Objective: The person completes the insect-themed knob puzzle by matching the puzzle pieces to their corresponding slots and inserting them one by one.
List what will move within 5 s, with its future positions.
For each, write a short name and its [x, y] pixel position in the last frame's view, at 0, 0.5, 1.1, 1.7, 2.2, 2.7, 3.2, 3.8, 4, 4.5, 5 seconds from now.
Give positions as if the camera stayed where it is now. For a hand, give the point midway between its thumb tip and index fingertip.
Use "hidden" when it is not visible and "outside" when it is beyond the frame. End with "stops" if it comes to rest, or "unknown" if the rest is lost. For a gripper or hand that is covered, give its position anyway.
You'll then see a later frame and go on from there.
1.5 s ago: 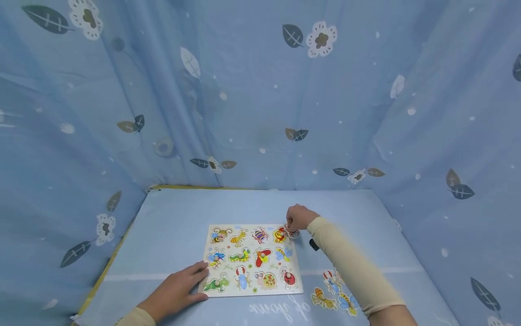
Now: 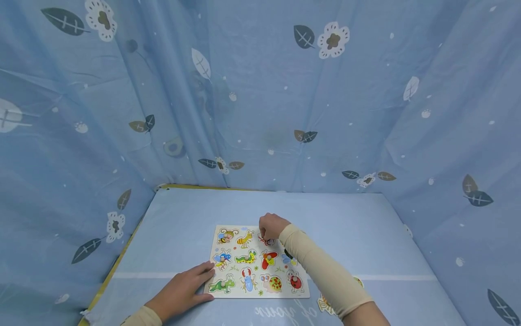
orange ant puzzle piece: [325, 305] [325, 305] [325, 305] [331, 303] [330, 304] [326, 296] [293, 252] [245, 241] stops
right hand: [262, 238] [274, 236] [312, 274] [330, 303] [327, 304] [322, 295] [292, 253] [247, 240] [243, 240] stops

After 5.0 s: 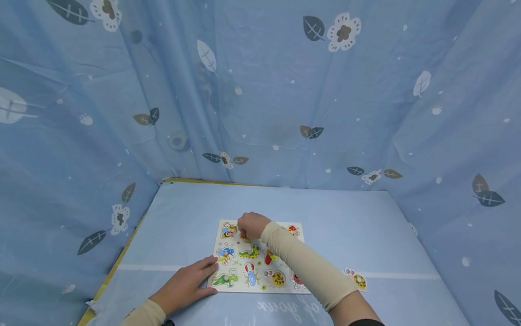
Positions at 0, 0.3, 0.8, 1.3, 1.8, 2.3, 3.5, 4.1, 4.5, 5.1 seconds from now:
blue stag beetle puzzle piece: [342, 284] [342, 284] [342, 284] [342, 284] [342, 284] [342, 284] [294, 266] [252, 275] stops
right hand: [243, 235] [243, 236] [261, 235] [299, 244] [333, 273] [340, 284] [291, 266] [249, 272] stops

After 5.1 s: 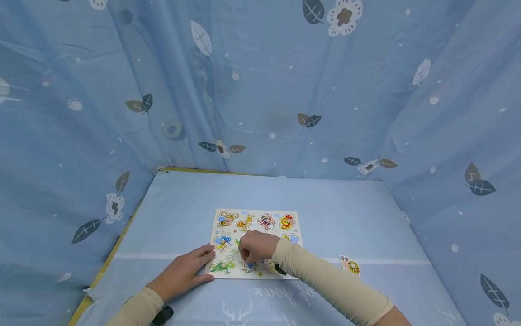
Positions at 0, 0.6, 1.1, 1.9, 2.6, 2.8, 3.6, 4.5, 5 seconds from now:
yellow snail puzzle piece: [351, 266] [351, 266] [351, 266] [351, 266] [352, 266] [352, 266] [301, 255] [272, 266] [273, 267]
right hand: [244, 262] [243, 265] [252, 259] [332, 258] [350, 269] [349, 269] [302, 256] [269, 265] [269, 266]

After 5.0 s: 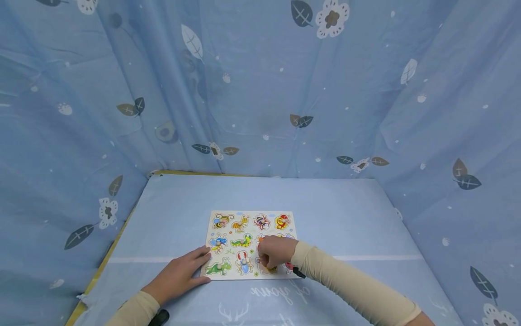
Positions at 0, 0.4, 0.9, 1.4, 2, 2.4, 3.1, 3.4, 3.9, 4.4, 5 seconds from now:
blue-winged butterfly puzzle piece: [348, 289] [348, 289] [348, 289] [347, 291] [345, 291] [341, 283] [288, 242] [285, 241] [284, 240] [284, 240] hidden
right hand: [265, 266] [265, 267] [310, 262] [346, 290] [352, 297] [345, 287] [291, 245] [285, 244] stops

